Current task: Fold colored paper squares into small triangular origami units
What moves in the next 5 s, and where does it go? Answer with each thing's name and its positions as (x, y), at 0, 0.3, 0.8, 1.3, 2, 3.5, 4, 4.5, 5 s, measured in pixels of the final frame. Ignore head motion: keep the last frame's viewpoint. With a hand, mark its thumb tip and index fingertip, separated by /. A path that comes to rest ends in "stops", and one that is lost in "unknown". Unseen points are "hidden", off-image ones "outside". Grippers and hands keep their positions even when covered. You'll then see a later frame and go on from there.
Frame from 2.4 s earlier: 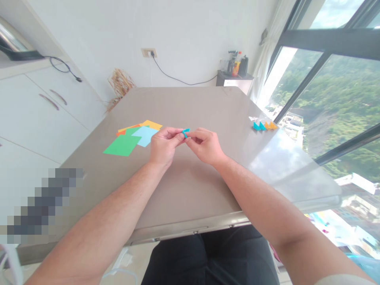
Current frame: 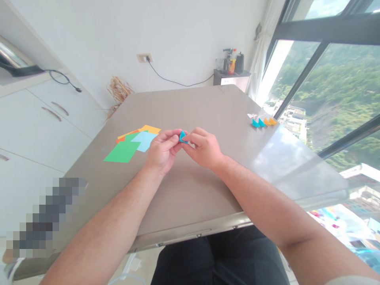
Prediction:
teal folded origami paper: (182, 137) (181, 137) (182, 141) (183, 152) (184, 147) (184, 140) stops
left hand: (181, 137)/(179, 132) (182, 137)/(178, 134) (182, 144)/(183, 142) (183, 153)/(188, 153) (185, 148)/(182, 146) (187, 144)/(188, 137) (189, 142)/(187, 138) (188, 142)/(183, 138) (186, 141)/(183, 139)
right hand: (184, 142)/(182, 143) (185, 144)/(181, 144) (187, 143)/(184, 146) (190, 152)/(187, 154) (188, 149)/(188, 150) (190, 142)/(189, 149) (186, 141)/(188, 138) stops

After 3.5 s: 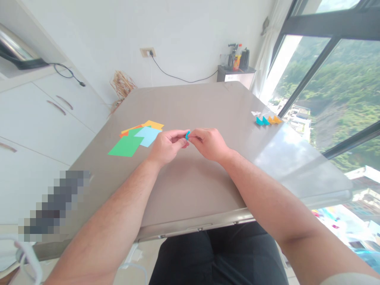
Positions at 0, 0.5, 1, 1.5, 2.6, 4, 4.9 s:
left hand: (190, 140)/(191, 133) (192, 137)/(190, 134) (191, 137)/(186, 134) (190, 136)/(187, 135) (189, 135)/(186, 140) (191, 135)/(188, 131) (189, 137)/(191, 140)
right hand: (193, 138)/(192, 145) (189, 137)/(191, 134) (188, 136)/(190, 137) (189, 135)/(192, 136) (189, 133)/(193, 136) (191, 137)/(192, 135) (194, 139)/(195, 142)

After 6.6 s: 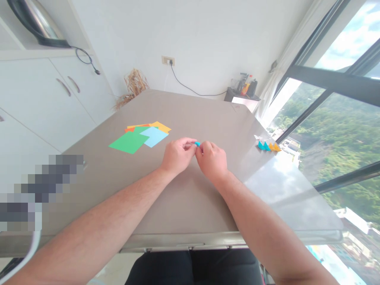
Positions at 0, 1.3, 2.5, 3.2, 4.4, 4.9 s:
teal folded origami paper: (198, 144) (196, 155) (194, 143) (192, 143) (196, 147) (195, 147)
left hand: (195, 147)/(197, 142) (201, 152)/(195, 152) (196, 140)/(191, 143) (196, 147)/(193, 153) (198, 148)/(196, 153) (197, 148)/(196, 153)
right hand: (200, 148)/(201, 153) (197, 152)/(199, 155) (196, 146)/(198, 148) (197, 149)/(195, 148) stops

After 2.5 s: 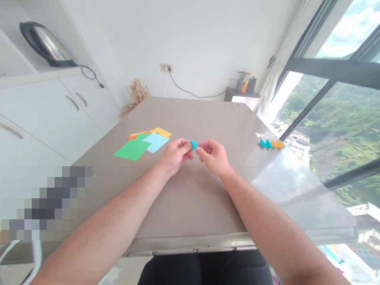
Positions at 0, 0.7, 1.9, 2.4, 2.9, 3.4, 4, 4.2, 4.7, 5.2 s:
teal folded origami paper: (194, 146) (192, 146) (196, 150) (195, 150) (195, 152) (194, 146) (195, 147) (195, 148) (196, 149) (194, 156)
left hand: (195, 143)/(191, 146) (196, 150)/(193, 155) (197, 151)/(197, 156) (197, 150)/(197, 156) (193, 149)/(194, 155) (197, 151)/(195, 154) (197, 151)/(196, 154) (198, 149)/(197, 154) (196, 146)/(195, 145) (197, 149)/(196, 150)

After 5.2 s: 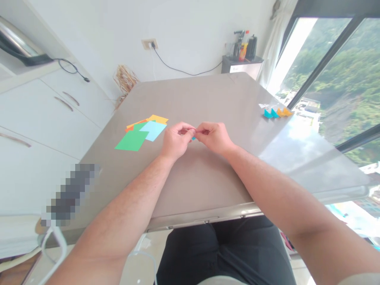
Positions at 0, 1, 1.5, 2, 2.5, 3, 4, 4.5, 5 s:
teal folded origami paper: (194, 138) (194, 128) (194, 128) (193, 126) (192, 125) (189, 125) (193, 127) (192, 130) (193, 130)
left hand: (195, 130)/(195, 131) (187, 119)/(183, 125) (193, 130)/(191, 127) (190, 126)/(188, 126) (189, 125)/(187, 124) (190, 127)/(188, 122) (192, 130)/(191, 121) (194, 131)/(195, 126) (195, 134)/(197, 128)
right hand: (197, 134)/(197, 137) (192, 135)/(194, 130) (191, 133)/(195, 131) (192, 131)/(195, 133) (191, 131)/(192, 131) (196, 128)/(193, 129) (196, 131)/(196, 135) (195, 136)/(194, 138) (198, 135)/(197, 141)

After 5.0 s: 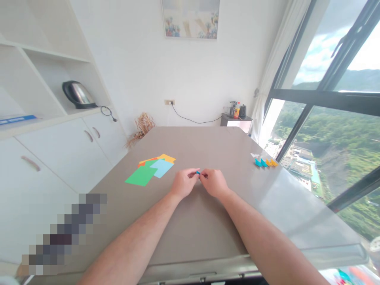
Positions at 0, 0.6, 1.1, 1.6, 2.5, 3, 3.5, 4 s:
teal folded origami paper: (198, 173) (198, 173) (219, 167) (257, 167) (256, 164) (253, 164) stops
green paper square: (141, 176) (141, 176) (141, 176) (141, 176) (141, 176) (141, 176) (141, 176) (151, 172)
left hand: (200, 175)/(201, 170) (197, 171)/(196, 169) (201, 171)/(199, 166) (204, 177)/(204, 175) (204, 178)/(204, 175) (204, 179)/(204, 177) (205, 182)/(205, 181) (156, 175)/(152, 171)
right hand: (202, 176)/(200, 181) (199, 177)/(198, 177) (227, 171)/(224, 173) (262, 165)/(258, 165) (258, 164)/(257, 164) (229, 175)/(228, 178) (205, 182)/(205, 187) (207, 187)/(207, 189)

